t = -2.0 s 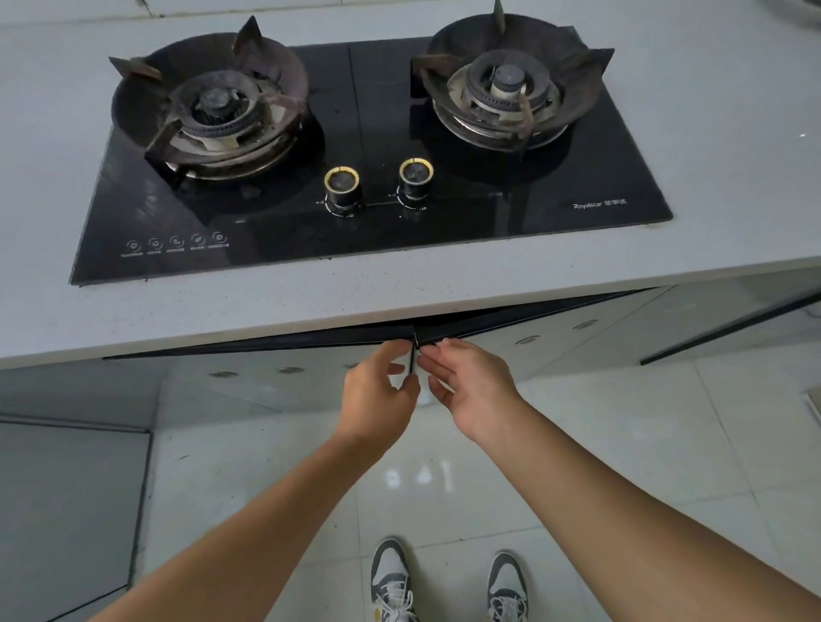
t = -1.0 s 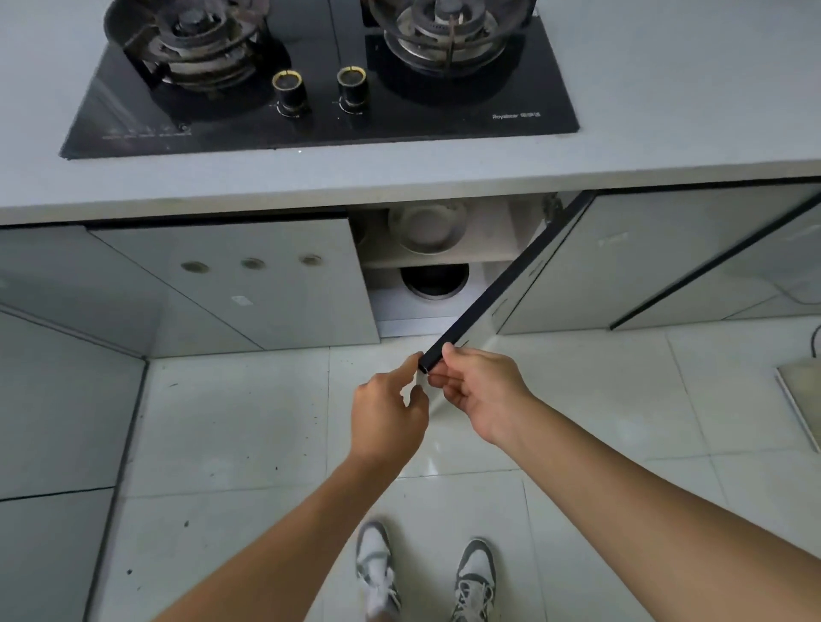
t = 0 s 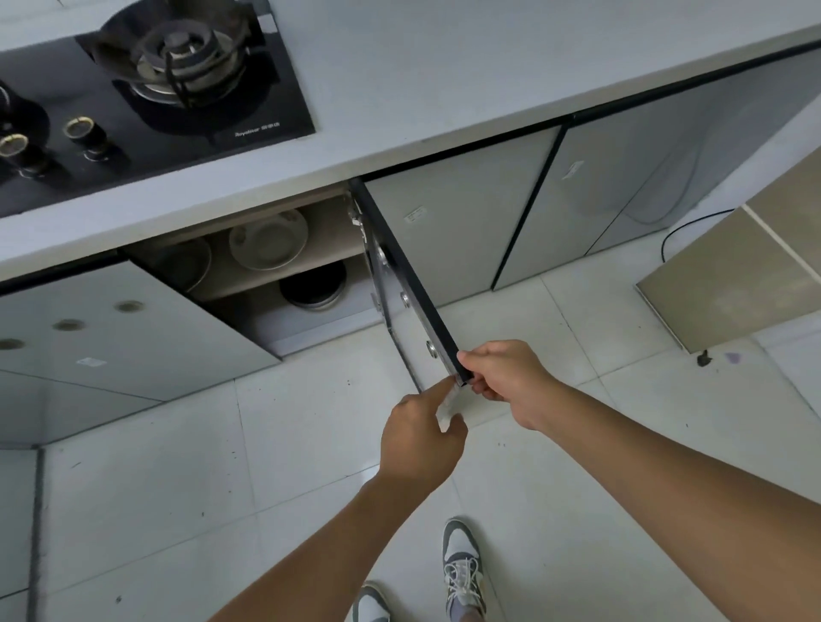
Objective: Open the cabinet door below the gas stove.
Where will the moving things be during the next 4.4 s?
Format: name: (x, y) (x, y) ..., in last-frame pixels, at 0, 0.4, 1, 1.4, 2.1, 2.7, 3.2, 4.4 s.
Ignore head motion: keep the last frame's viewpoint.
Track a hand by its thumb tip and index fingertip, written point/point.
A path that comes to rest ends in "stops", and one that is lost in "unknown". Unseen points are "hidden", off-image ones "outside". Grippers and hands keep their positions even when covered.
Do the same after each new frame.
gray cabinet door with black trim and vents: (404, 301) (399, 299) (425, 316) stops
gray cabinet door with black trim and vents: (109, 340) (109, 340) (109, 340) (109, 340) (81, 343) (77, 348) (31, 383) outside
left hand: (455, 415)/(458, 372) (425, 385)/(414, 341) (274, 385)/(259, 337) (164, 357)/(154, 303) (135, 292)/(144, 255) (131, 318)/(140, 283) (92, 404)/(107, 381) outside
right hand: (460, 355)/(464, 370) (429, 348)/(430, 324) (283, 366)/(279, 332) (179, 341)/(180, 300) (159, 292)/(153, 284) (154, 311)/(155, 312) (126, 415)/(128, 413) outside

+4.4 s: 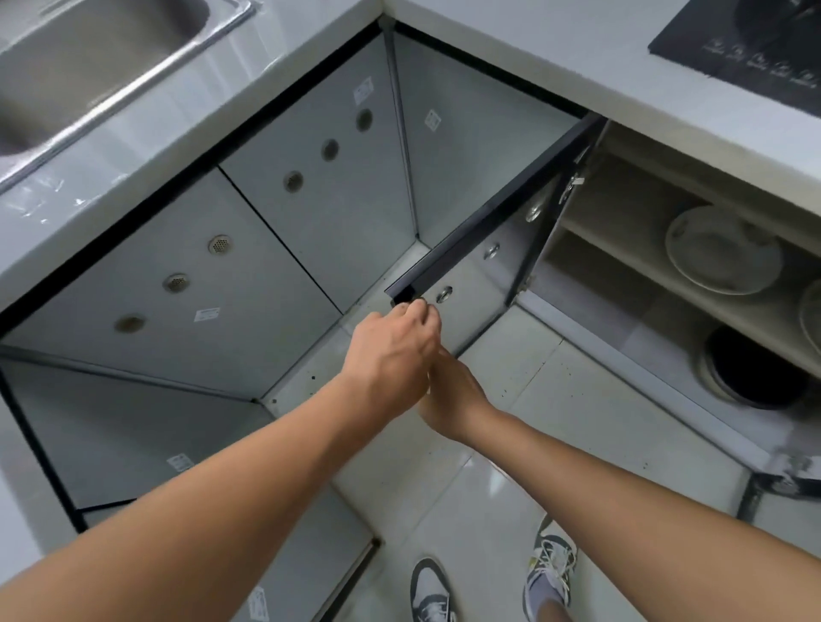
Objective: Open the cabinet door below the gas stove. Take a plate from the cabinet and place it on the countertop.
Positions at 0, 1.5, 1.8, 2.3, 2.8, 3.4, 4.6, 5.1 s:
gray cabinet door with black trim and vents: (488, 263) (714, 245) stops
white plate with blue and orange flowers: (812, 314) (812, 314) (812, 314) (812, 314) outside outside outside hidden
left hand: (414, 347)/(423, 322) (805, 395)/(814, 334) (767, 380)/(778, 333) (814, 335)/(786, 308) (811, 308)/(811, 310) (798, 321)/(805, 315) outside unknown
right hand: (413, 370)/(407, 339) outside (800, 386)/outside outside outside outside outside unknown

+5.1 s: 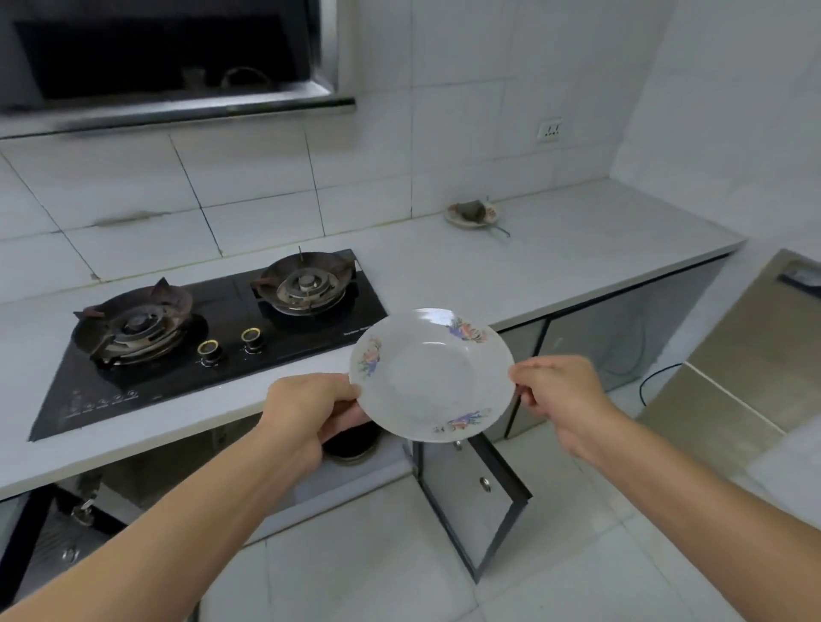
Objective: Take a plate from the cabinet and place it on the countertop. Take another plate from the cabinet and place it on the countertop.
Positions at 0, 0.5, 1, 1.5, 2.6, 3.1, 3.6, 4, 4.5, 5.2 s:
white plate with blue and orange flowers: (432, 375) (648, 306) (698, 237) (702, 191) (559, 194) (541, 197) (550, 183) (558, 172) (558, 172) hidden
left hand: (357, 393)/(358, 383) (560, 318)/(553, 311) (634, 246)/(630, 243) (658, 203)/(652, 202) (541, 204)/(541, 198) (526, 205)/(526, 201) (540, 183)/(530, 183) (563, 157)/(546, 153) (558, 178)/(531, 174) (535, 303)/(497, 315)
right hand: (510, 376)/(504, 377) (726, 319)/(715, 320) (759, 257)/(753, 255) (740, 203)/(740, 199) (581, 195)/(581, 199) (564, 196)/(564, 200) (564, 176)/(562, 178) (567, 155)/(556, 151) (560, 175)/(538, 162) (542, 287)/(502, 276)

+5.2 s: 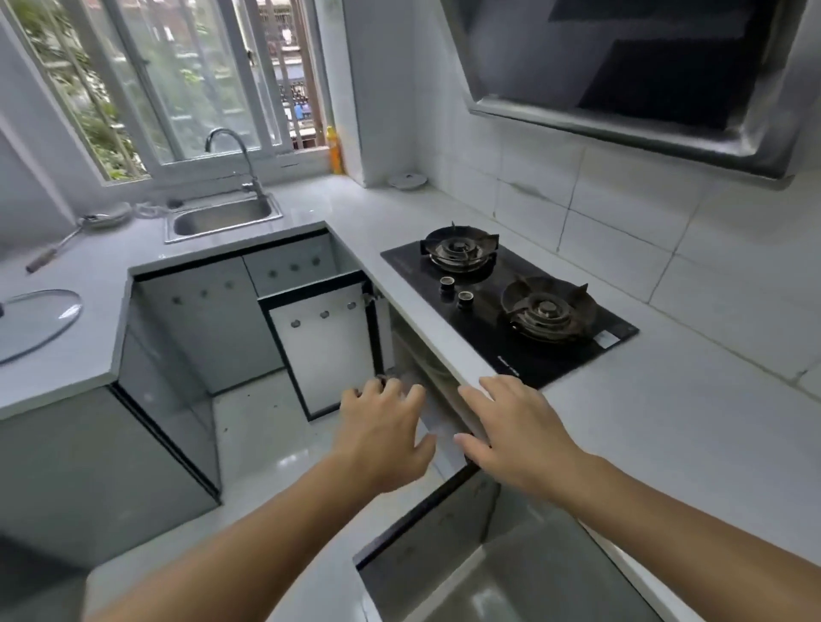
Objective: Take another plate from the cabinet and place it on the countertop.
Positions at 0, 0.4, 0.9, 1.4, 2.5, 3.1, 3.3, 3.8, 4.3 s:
white plate with pink roses and green leaves: hidden hidden (443, 358) (443, 358) (443, 358) (442, 358) (439, 357) (430, 358) (400, 353)
left hand: (436, 430)/(416, 396) (308, 389)/(291, 368) (228, 363)/(224, 349) (286, 325)/(290, 313) (394, 351)/(399, 345) (432, 344)/(431, 343) (428, 344)/(429, 342) (415, 347)/(417, 344) (382, 342)/(384, 341)
right hand: (452, 428)/(457, 383) (330, 395)/(326, 351) (255, 370)/(271, 341) (297, 331)/(319, 318) (413, 361)/(427, 360) (457, 372)/(453, 376) (456, 371)/(451, 372) (448, 372)/(444, 371) (420, 366)/(415, 364)

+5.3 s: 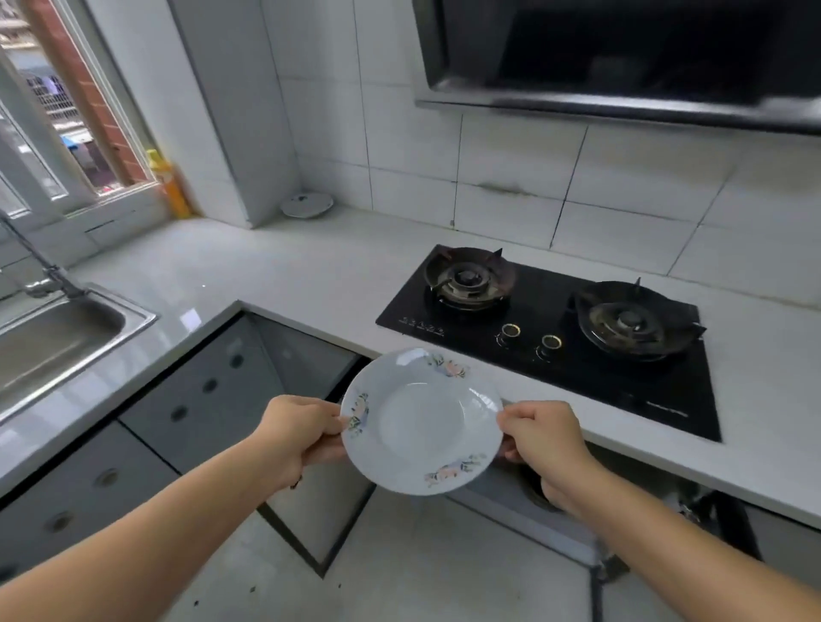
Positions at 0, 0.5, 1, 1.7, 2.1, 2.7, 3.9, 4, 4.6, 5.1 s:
white plate with pink roses and green leaves: (422, 421) (611, 441) outside outside outside outside outside outside outside outside
left hand: (341, 427)/(349, 420) (491, 416)/(498, 409) outside outside outside outside outside outside outside outside
right hand: (505, 424)/(488, 433) (749, 485)/(727, 489) outside unknown

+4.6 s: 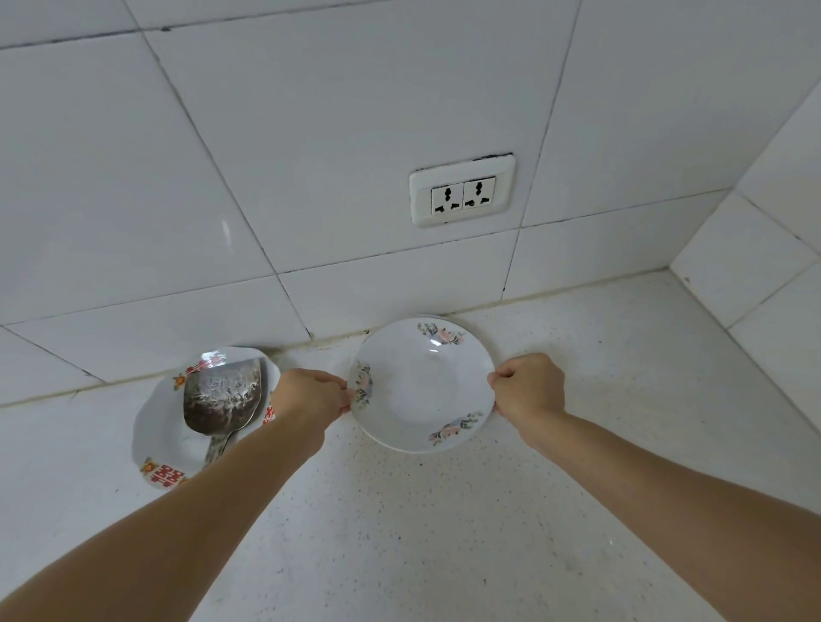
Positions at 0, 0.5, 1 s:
right hand: (499, 380)/(501, 397) (488, 362)/(491, 372) (488, 351)/(494, 359)

